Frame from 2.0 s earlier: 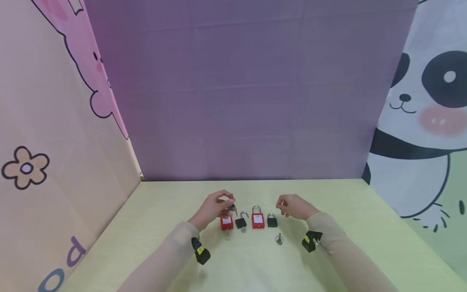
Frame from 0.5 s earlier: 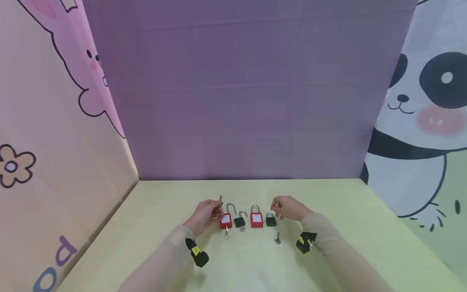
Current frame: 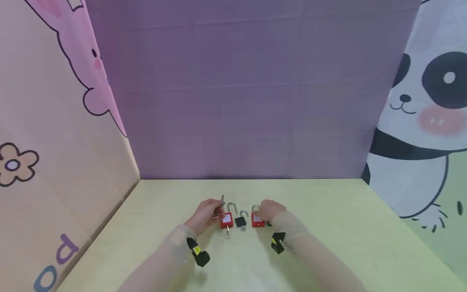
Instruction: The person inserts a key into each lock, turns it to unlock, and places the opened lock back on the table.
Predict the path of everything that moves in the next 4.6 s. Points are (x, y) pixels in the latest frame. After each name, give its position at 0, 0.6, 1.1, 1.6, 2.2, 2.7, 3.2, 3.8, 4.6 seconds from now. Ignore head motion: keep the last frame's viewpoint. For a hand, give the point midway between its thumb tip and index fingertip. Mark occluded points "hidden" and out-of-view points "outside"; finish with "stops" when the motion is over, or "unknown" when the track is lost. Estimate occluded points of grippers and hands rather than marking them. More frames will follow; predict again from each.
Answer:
red padlock with white label: (257, 219) (257, 221) (251, 202) (256, 197) (252, 197) (248, 200) stops
long silver key on ring: (222, 202) (222, 201) (221, 200) (221, 200) (222, 201) (222, 202) (223, 203) (243, 211) (246, 212)
left hand: (224, 202) (224, 202) (224, 200) (224, 201) (224, 202) (224, 203) (224, 204) (243, 213) (246, 214)
right hand: (260, 215) (255, 217) (251, 200) (257, 193) (253, 194) (250, 195) stops

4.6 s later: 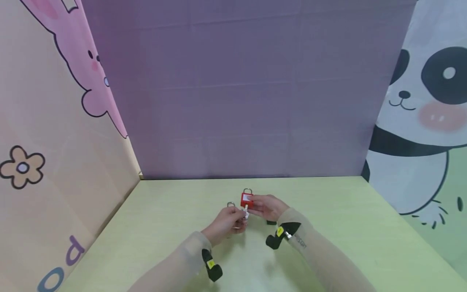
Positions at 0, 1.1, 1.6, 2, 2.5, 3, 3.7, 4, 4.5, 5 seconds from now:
red padlock with white label: (247, 199) (245, 198) (245, 198) (246, 197) (248, 200) (248, 202) (242, 208) stops
long silver key on ring: (246, 212) (244, 209) (243, 209) (245, 210) (245, 212) (248, 214) (243, 221) stops
left hand: (246, 214) (246, 206) (250, 215) (245, 215) (245, 216) (236, 193) (247, 194) (244, 192) stops
right hand: (249, 197) (247, 198) (246, 198) (247, 199) (248, 200) (249, 201) (243, 208) stops

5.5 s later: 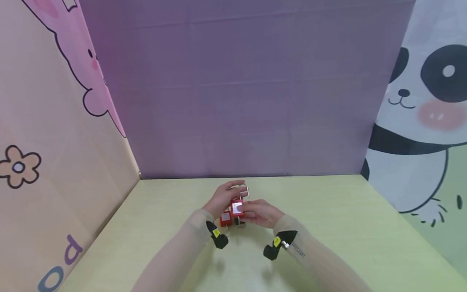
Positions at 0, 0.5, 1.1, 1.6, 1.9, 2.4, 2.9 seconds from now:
red padlock with white label: (237, 207) (238, 206) (241, 205) (242, 205) (247, 205) (251, 208) (252, 215)
long silver key on ring: (239, 221) (240, 220) (242, 219) (243, 219) (247, 218) (253, 221) (255, 227)
left hand: (245, 184) (243, 184) (219, 195) (209, 204) stops
right hand: (239, 206) (241, 205) (242, 205) (244, 206) (248, 205) (252, 209) (253, 215)

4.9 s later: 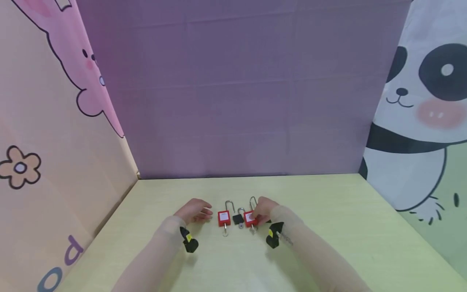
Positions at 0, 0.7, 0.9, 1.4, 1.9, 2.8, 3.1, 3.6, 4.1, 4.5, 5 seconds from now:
small key on ring: hidden hidden hidden hidden hidden (277, 235) (277, 235) (277, 235) (277, 239) (277, 243) (276, 248)
left hand: (211, 207) (210, 207) (210, 207) (210, 208) (211, 207) (210, 207) (210, 207) (236, 200) (279, 230) (281, 233) (274, 247)
right hand: (254, 213) (258, 209) (260, 210) (262, 208) (262, 208) (276, 197) stops

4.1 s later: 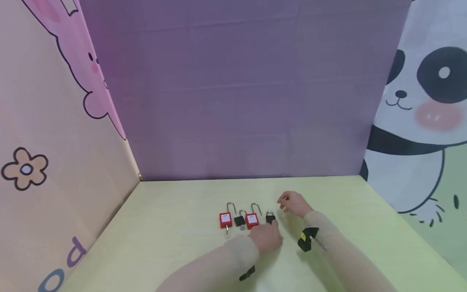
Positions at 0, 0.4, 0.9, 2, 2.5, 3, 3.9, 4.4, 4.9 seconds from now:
small key on ring: (277, 241) (277, 244) (277, 249) (221, 201) (227, 204) (216, 195) (212, 199) (208, 203) (207, 203)
left hand: (280, 231) (282, 235) (274, 248) (226, 198) (227, 204) (217, 196) (214, 201) (210, 202) (208, 202)
right hand: (280, 202) (277, 201) (277, 201) (278, 202) (278, 203) (278, 202) (277, 203) (277, 206) (273, 216)

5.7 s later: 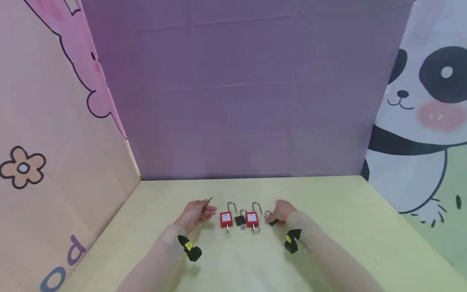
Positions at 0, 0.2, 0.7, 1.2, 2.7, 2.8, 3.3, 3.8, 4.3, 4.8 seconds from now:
small black padlock: (271, 219) (273, 210) (260, 194) (254, 195) (248, 201) (247, 201) stops
small key on ring: (207, 202) (208, 201) (209, 201) (208, 201) (225, 202) (233, 202) (242, 206) (246, 205) stops
left hand: (209, 202) (209, 201) (210, 201) (210, 201) (226, 203) (233, 203) (242, 206) (252, 208) stops
right hand: (272, 217) (270, 211) (261, 192) (256, 191) (249, 199) stops

